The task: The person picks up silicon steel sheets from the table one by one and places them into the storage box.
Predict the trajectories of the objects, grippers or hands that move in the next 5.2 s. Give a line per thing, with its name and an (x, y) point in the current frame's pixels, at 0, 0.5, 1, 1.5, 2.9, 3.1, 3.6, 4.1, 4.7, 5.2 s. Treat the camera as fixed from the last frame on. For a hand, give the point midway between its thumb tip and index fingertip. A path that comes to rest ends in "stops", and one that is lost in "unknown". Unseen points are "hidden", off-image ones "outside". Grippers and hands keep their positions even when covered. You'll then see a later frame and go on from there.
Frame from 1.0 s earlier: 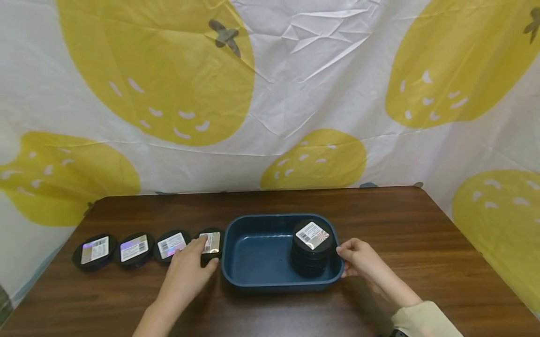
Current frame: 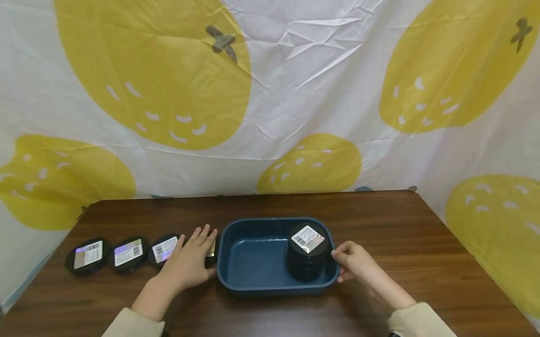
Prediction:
round black silicon steel sheet pack with barcode label: (210, 249) (210, 248) (211, 246) (211, 246) (203, 235) (204, 234) (214, 231) (242, 233) (256, 251) (257, 259)
left hand: (218, 242) (218, 240) (219, 242) (218, 240) (212, 230) (213, 227) (222, 227) (248, 230) (260, 246) (260, 257)

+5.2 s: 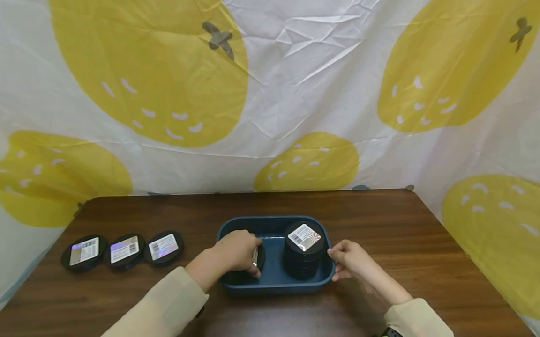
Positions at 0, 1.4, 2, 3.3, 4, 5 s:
left hand: (257, 255) (258, 256) (257, 245) (218, 218) (200, 224) (185, 237)

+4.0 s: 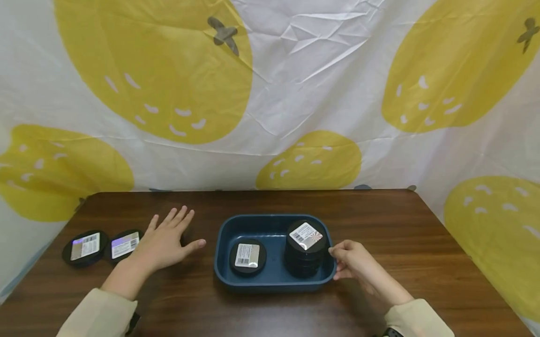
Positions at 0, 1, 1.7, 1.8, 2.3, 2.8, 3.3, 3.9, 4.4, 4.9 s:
round black silicon steel sheet pack with barcode label: hidden (175, 241) (179, 241) (178, 241) (182, 242) (186, 235) (191, 232) (207, 227) (233, 225) (246, 233)
left hand: (201, 221) (186, 234) (190, 236) (190, 236) (193, 238) (198, 231) (203, 226) (219, 220) (242, 221) (253, 229)

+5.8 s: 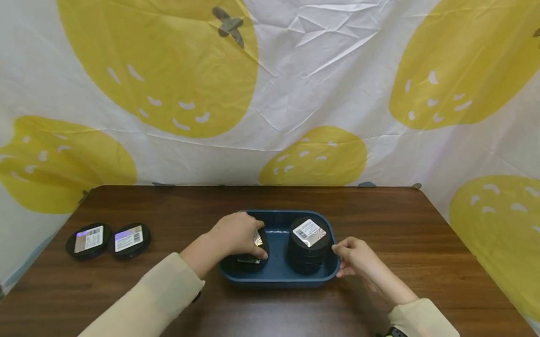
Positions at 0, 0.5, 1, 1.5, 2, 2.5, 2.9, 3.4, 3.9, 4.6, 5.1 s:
left hand: (261, 236) (264, 241) (264, 243) (264, 242) (265, 243) (270, 235) (267, 228) (257, 222) unknown

